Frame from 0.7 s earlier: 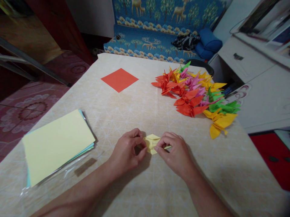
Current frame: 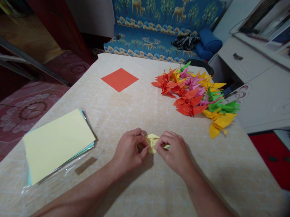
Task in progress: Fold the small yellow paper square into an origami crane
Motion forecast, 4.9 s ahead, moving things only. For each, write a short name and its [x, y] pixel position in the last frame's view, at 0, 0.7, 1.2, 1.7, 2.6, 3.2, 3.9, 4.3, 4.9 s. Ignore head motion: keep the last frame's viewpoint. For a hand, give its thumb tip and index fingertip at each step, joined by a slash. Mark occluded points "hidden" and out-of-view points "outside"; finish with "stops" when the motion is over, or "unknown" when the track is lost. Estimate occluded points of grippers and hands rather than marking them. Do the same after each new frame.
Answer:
folded pale yellow origami paper: [152, 143] [153, 143] [152, 143] [154, 144] [149, 130] [154, 144] [151, 141] [151, 138] [154, 138]
left hand: [147, 148]/[148, 151] [148, 147]/[149, 150] [147, 147]/[147, 150] [141, 148]/[148, 142] [148, 133]/[150, 135] [155, 145]/[153, 150] [151, 138]/[145, 146] [151, 142]/[152, 138] [141, 144]/[156, 140]
right hand: [159, 145]/[160, 150] [160, 145]/[160, 150] [160, 144]/[161, 149] [163, 146]/[163, 139] [152, 140]/[156, 142] [157, 139]/[162, 147] [154, 140]/[155, 145] [162, 139]/[161, 141] [164, 148]/[158, 145]

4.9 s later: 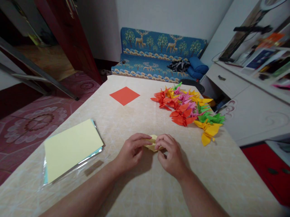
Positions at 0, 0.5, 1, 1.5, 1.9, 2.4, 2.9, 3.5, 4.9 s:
folded pale yellow origami paper: [153, 143] [153, 142] [153, 142] [153, 141] [153, 140] [153, 140] [153, 141] [154, 141] [146, 145]
left hand: [142, 148]/[154, 144] [151, 150]/[155, 149] [148, 149]/[152, 146] [150, 147]/[152, 146] [149, 145]/[151, 147] [148, 145]/[150, 147] [147, 145]/[151, 146] [147, 145]/[153, 145] [147, 140]/[151, 138]
right hand: [162, 152]/[156, 149] [157, 151]/[155, 146] [158, 148]/[155, 144] [159, 145]/[156, 148] [160, 145]/[159, 148] [160, 145]/[159, 148] [160, 144]/[160, 148] [164, 146]/[163, 139] [160, 148]/[150, 137]

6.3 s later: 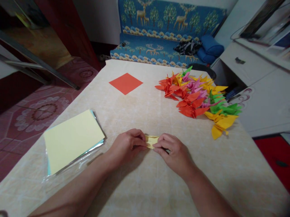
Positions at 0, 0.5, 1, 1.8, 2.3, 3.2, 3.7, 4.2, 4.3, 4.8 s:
folded pale yellow origami paper: [151, 141] [151, 141] [150, 141] [152, 141] [159, 127] [173, 124] [172, 126] [172, 128] [171, 129] [169, 120]
left hand: [145, 147]/[149, 148] [145, 145]/[147, 148] [146, 144]/[145, 148] [140, 145]/[146, 141] [139, 126]/[136, 115] [173, 124]/[174, 125] [174, 126]/[174, 126] [177, 129]/[170, 136] [176, 129]/[168, 136] [174, 123]/[172, 127]
right hand: [156, 148]/[154, 148] [158, 144]/[157, 149] [159, 143]/[158, 147] [159, 140]/[158, 135] [168, 129]/[168, 131] [178, 126]/[175, 127] [178, 124]/[175, 128] [176, 126]/[176, 130] [175, 126]/[175, 130] [176, 125]/[172, 121]

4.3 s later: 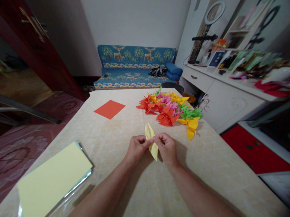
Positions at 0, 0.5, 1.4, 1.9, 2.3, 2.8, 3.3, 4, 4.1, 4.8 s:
folded pale yellow origami paper: [152, 140] [148, 133] [147, 138] [150, 135] [150, 136] [150, 137] [152, 136] stops
left hand: [154, 140]/[150, 148] [151, 135]/[152, 138] [149, 132]/[150, 138] [153, 137]/[153, 140] [151, 136]/[151, 139] [152, 138]/[152, 137] [152, 136]/[153, 136] [151, 135]/[152, 137] [151, 136]/[152, 138] [150, 136]/[151, 145]
right hand: [154, 137]/[155, 141] [154, 136]/[151, 133] [152, 138]/[152, 140] [156, 136]/[156, 139] [155, 137]/[153, 140] [156, 138]/[155, 136] [155, 138]/[156, 140] stops

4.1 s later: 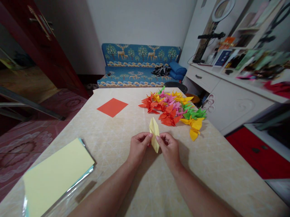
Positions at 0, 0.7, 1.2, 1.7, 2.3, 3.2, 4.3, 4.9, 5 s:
left hand: [154, 135]/[155, 137] [152, 135]/[153, 144] [156, 140]/[158, 136] [157, 138]/[155, 137] stops

